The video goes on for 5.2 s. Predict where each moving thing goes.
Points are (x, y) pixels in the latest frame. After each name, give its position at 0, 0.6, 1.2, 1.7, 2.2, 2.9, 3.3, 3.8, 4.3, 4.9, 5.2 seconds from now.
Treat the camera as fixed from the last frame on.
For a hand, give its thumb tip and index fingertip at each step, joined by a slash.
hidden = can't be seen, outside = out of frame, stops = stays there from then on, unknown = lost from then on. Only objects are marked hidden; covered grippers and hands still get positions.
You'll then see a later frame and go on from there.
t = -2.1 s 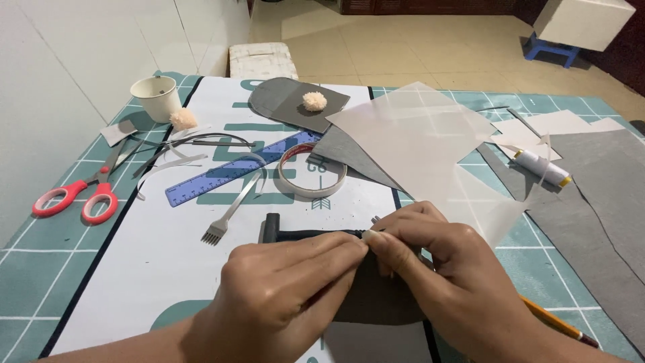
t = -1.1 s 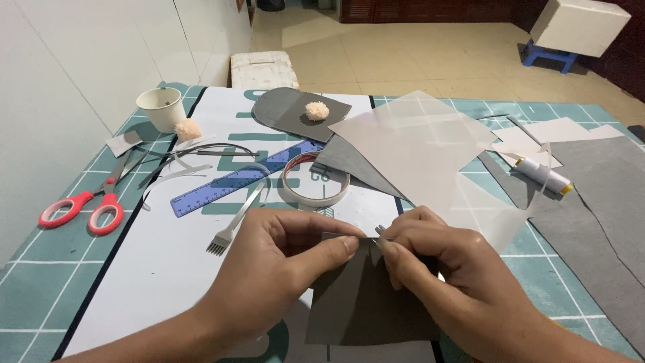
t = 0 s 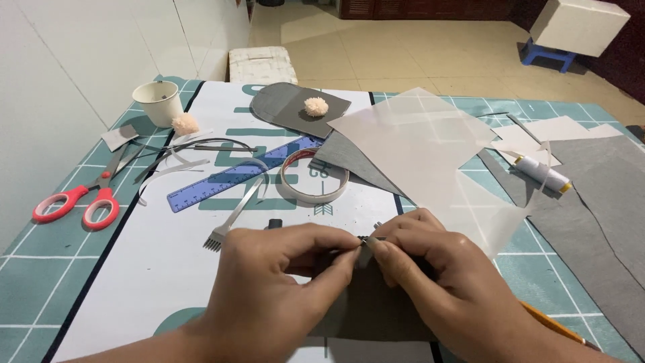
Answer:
sewing needle: (366, 242) (368, 241) (370, 240) (375, 246) (380, 256) (375, 249) (379, 250) (381, 256) (381, 255) (369, 251) (365, 247)
left hand: (355, 255)/(359, 245) (365, 265)/(366, 242) (352, 236)/(357, 234) (352, 234)/(357, 236) (350, 234)/(357, 237) (357, 243)/(361, 244) (366, 258)/(363, 247) (365, 259)/(364, 248) (368, 262)/(365, 250) (359, 267)/(366, 251) (358, 264)/(366, 252)
right hand: (377, 244)/(393, 287) (377, 235)/(376, 279) (380, 244)/(390, 290) (387, 247)/(393, 291) (393, 253)/(399, 300) (386, 254)/(396, 296) (389, 253)/(397, 297) (392, 262)/(406, 303) (389, 259)/(407, 302) (382, 252)/(398, 293) (382, 246)/(391, 295)

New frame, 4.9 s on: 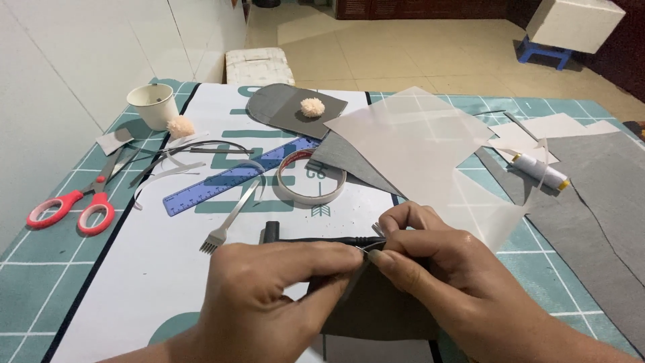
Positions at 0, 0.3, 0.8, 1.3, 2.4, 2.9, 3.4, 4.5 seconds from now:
dark gray leather piece: (379, 297) (376, 300) (366, 299) (371, 294) (375, 298) (377, 297) (377, 299) (381, 294)
left hand: (356, 269)/(362, 252) (354, 265)/(362, 253) (359, 252)/(361, 245) (348, 244)/(355, 238) (352, 245)/(349, 246) (356, 252)/(351, 248) (355, 256)/(352, 251) (364, 255)/(365, 248)

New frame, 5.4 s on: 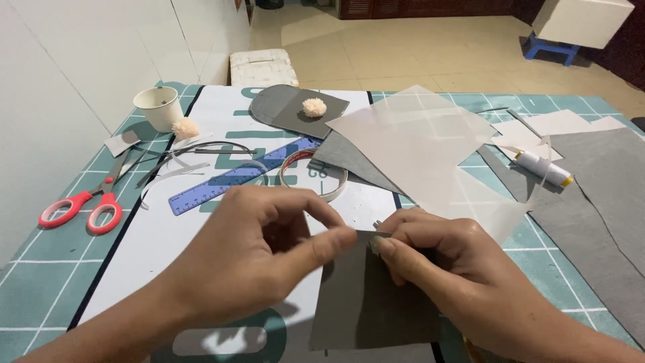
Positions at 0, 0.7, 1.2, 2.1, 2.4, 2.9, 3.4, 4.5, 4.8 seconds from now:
dark gray leather piece: (374, 292) (385, 296) (387, 298) (386, 298) (384, 295) (387, 296) (379, 288) (376, 295) (378, 297)
left hand: (351, 239)/(341, 254) (359, 251)/(349, 278) (362, 257)/(355, 280) (362, 257)/(360, 268) (358, 254)/(355, 258) (360, 272)/(357, 254) (355, 243)/(360, 240) (353, 245)/(356, 261) (360, 251)/(361, 259)
right hand: (379, 241)/(395, 290) (378, 237)/(410, 293) (380, 242)/(405, 294) (380, 240)/(402, 291) (380, 238)/(402, 290) (367, 240)/(391, 288) (375, 225)/(382, 278) (379, 252)/(396, 295) (380, 249)/(399, 295)

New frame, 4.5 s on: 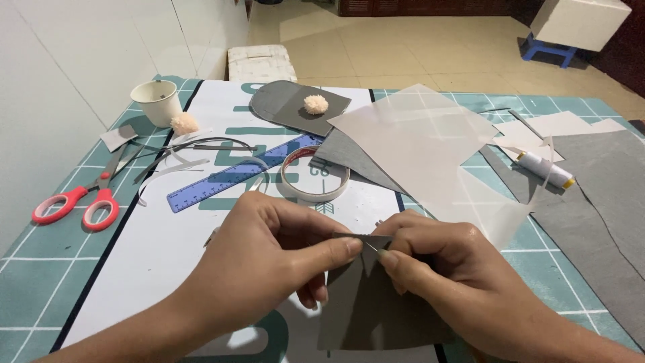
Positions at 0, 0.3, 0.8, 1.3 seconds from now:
left hand: (358, 245)/(360, 262) (365, 252)/(366, 259) (356, 251)/(359, 251) (365, 279)/(364, 261)

